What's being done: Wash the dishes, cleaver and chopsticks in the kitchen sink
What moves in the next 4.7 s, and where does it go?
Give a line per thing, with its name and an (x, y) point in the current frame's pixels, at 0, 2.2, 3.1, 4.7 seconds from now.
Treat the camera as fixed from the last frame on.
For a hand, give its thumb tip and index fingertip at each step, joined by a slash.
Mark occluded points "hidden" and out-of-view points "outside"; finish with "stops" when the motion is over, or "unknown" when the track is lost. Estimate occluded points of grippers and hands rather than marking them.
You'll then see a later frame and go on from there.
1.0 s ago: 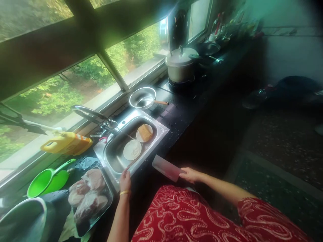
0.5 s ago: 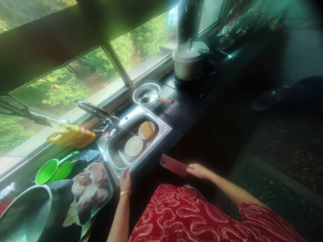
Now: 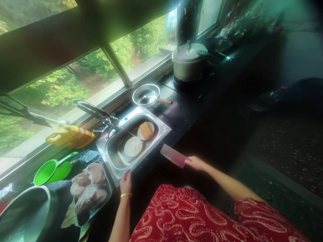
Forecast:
steel cleaver: (175, 157) hidden (176, 152) (202, 122)
left hand: (130, 171)/(130, 168) (127, 178)/(127, 174) (131, 174)/(131, 170) (128, 176)/(128, 172)

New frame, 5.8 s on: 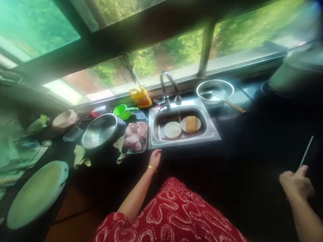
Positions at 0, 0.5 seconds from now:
left hand: (160, 153)/(161, 150) (158, 160)/(160, 158)

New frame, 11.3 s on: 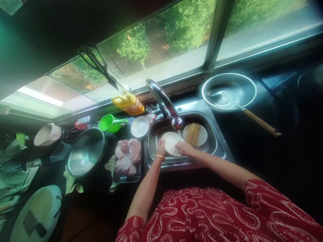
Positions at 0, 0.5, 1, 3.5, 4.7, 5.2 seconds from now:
white dish with orange underside: (172, 143) (174, 143) (180, 134) (175, 138) (184, 132) (184, 131)
left hand: (166, 139)/(166, 138) (165, 140)/(163, 137) (178, 138)/(173, 130) (169, 134)/(172, 130) (183, 140)/(183, 139) unknown
right hand: (175, 147)/(174, 147) (184, 139)/(182, 138) (187, 125)/(188, 121) (178, 133)/(175, 128) (188, 136)/(188, 133) (191, 135)/(190, 132)

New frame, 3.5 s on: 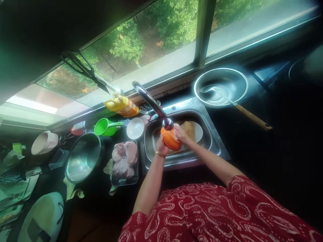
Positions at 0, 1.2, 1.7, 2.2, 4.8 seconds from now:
white dish with orange underside: (171, 138) (178, 132) (179, 130) (171, 136) (177, 132)
left hand: (164, 134)/(166, 130) (178, 140)/(178, 139) unknown
right hand: (173, 133)/(170, 128) (183, 135)/(184, 132) (186, 134)/(185, 131) (181, 134)/(183, 135) unknown

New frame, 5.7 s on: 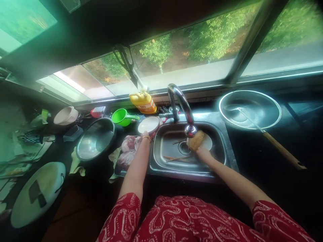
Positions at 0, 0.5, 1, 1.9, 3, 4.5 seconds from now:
white plate: (195, 144) (182, 143) (190, 151) (192, 146) (188, 139) (192, 144)
left hand: (145, 129)/(144, 132) (174, 140)/(170, 140) (180, 144)/(179, 140) (180, 139)/(179, 136) (181, 141)/(177, 134) (188, 137)/(189, 139)

